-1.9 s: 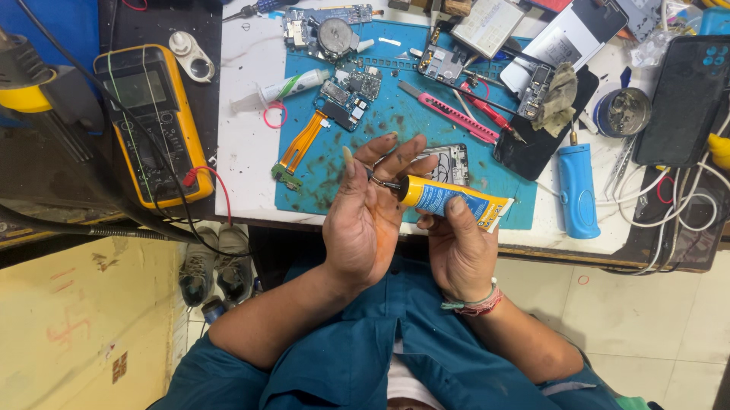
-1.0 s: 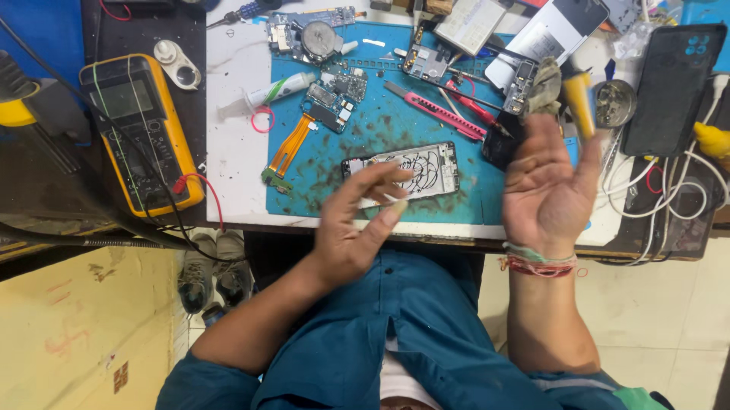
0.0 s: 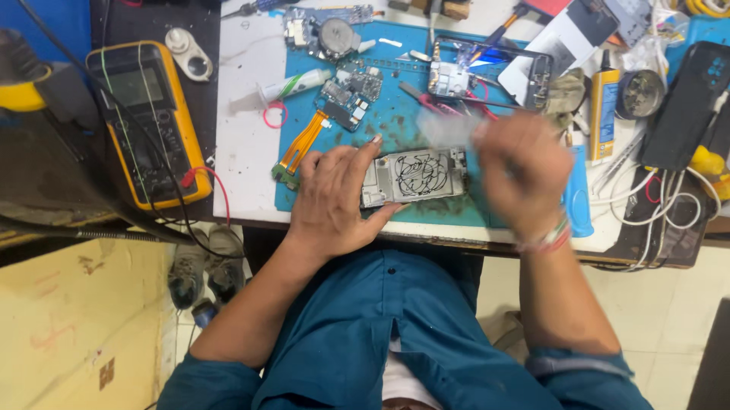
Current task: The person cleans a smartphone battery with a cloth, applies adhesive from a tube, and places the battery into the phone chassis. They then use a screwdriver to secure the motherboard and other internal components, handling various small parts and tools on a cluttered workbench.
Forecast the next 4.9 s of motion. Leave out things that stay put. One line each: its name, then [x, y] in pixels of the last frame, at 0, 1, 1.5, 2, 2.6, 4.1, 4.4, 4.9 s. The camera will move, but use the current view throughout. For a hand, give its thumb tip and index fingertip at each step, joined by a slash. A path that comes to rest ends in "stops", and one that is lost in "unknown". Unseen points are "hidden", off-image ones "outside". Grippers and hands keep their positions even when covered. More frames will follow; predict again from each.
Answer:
white phone battery: [447, 130] [423, 176] stops
left hand: [398, 208]/[375, 138] [398, 213]/[375, 142] [396, 213]/[378, 146] [399, 214]/[381, 146] stops
right hand: [489, 141]/[487, 138] [396, 242]/[415, 188] [393, 251]/[419, 186] [391, 252]/[420, 185] [386, 257]/[424, 183] [381, 260]/[415, 181] [380, 262]/[411, 181] [378, 265]/[411, 181]

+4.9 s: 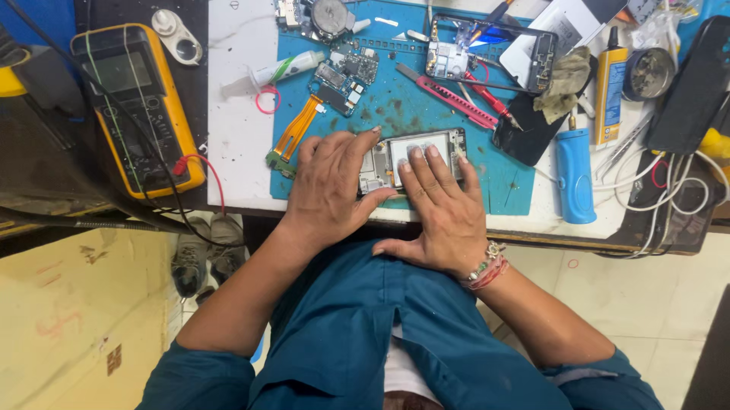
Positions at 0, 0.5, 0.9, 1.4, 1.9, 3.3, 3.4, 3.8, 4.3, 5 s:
phone chassis: [411, 162] [407, 163] [406, 163] [408, 161] [411, 170] [411, 170] [411, 170] [404, 168] [407, 165] [424, 169]
motherboard with orange flex cable: [336, 90] [336, 90] [336, 90] [336, 90] [340, 91] [433, 111] [440, 99] [520, 112] [505, 149] [514, 246]
left hand: [391, 196]/[373, 132] [391, 197]/[372, 135] [391, 198]/[371, 136] [391, 197]/[374, 134] [375, 153]/[339, 98] [434, 148]/[430, 104] [423, 137]/[432, 103] [382, 191]/[365, 157] [384, 210]/[353, 126] [393, 205]/[370, 130]
right hand: [372, 250]/[404, 163] [375, 242]/[407, 163] [374, 236]/[407, 164] [374, 243]/[405, 164] [393, 232]/[436, 172] [419, 164]/[439, 105] [423, 151]/[445, 89] [526, 157]/[528, 112] [559, 176]/[460, 153] [504, 269]/[555, 235]

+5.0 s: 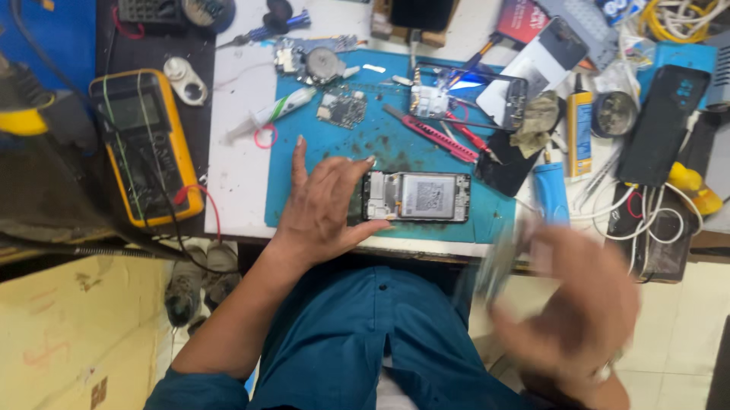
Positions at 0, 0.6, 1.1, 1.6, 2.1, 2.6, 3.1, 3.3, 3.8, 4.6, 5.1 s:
motherboard with orange flex cable: [497, 268] [379, 198] [382, 196] [381, 196] [381, 196] [382, 192] [381, 191] [383, 192] stops
left hand: [387, 229]/[366, 160] [380, 234]/[378, 164] [382, 224]/[381, 163] [382, 223]/[381, 162] [383, 222]/[381, 159] [381, 217]/[380, 157] [380, 215]/[380, 155] [383, 219]/[384, 158] [385, 232]/[379, 190] stops
right hand: [488, 288]/[531, 255] [393, 226]/[385, 186] [408, 214]/[413, 202] [402, 212]/[406, 203] [405, 215]/[407, 208] [404, 212]/[406, 204] [404, 215]/[408, 207] [404, 217]/[408, 209] [409, 219]/[413, 207] [398, 200]/[416, 203] [400, 200]/[418, 205]

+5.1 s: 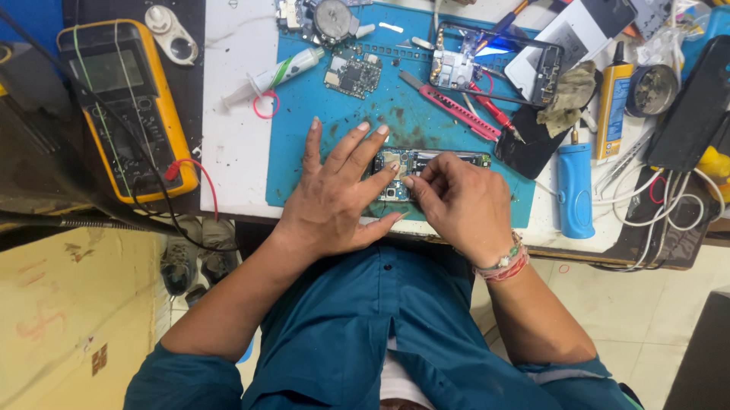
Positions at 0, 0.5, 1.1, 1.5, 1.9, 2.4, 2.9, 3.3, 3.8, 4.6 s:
right hand: [410, 182]/[430, 187] [409, 181]/[431, 185] [406, 178]/[428, 187] [422, 201]/[421, 185] [412, 219]/[406, 180] [417, 214]/[414, 184] [418, 224]/[410, 185] [417, 214]/[411, 187] [409, 179]/[428, 179] [404, 181]/[429, 182]

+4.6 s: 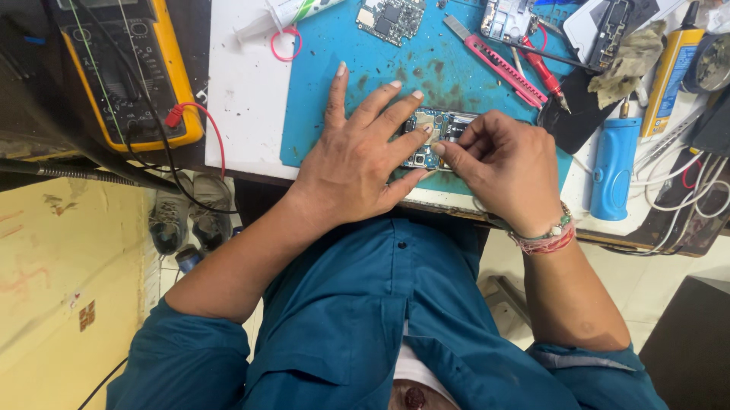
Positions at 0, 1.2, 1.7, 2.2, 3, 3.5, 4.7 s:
red precision screwdriver: [542, 73] [542, 73] [542, 73] [542, 59] [518, 135] [461, 37] [478, 207]
left hand: [424, 174]/[423, 128] [432, 169]/[430, 119] [428, 183]/[426, 129] [434, 189]/[411, 134] [432, 159]/[426, 151] [395, 116]/[377, 102] [427, 201]/[433, 187]
right hand: [439, 147]/[466, 152] [452, 159]/[448, 138] [483, 178]/[505, 163] [569, 89]/[565, 79] [505, 138]/[507, 132] [445, 48]/[505, 5] [480, 215]/[536, 193]

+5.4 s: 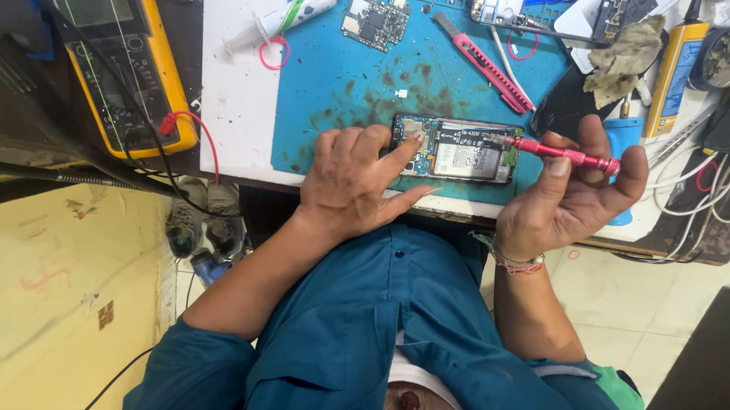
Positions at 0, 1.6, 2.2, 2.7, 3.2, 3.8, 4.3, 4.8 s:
red precision screwdriver: [557, 154] [560, 153] [554, 157] [530, 156] [467, 155] [406, 144] [407, 150] [407, 152]
black phone midframe: [547, 10] outside [463, 92] [458, 89] [451, 89] [446, 87] [438, 86] [435, 84]
left hand: [424, 194]/[418, 137] outside [402, 63]/[421, 54] [400, 59]/[420, 49] [396, 60]/[414, 46] [395, 56]/[411, 43] [390, 54]/[408, 45] [389, 54]/[404, 41]
right hand: [565, 155]/[642, 148] [569, 160]/[630, 153] [568, 162]/[637, 152] [533, 159]/[602, 154] [467, 162]/[515, 144] [423, 157]/[426, 148] [415, 163]/[447, 154] [414, 164]/[446, 161]

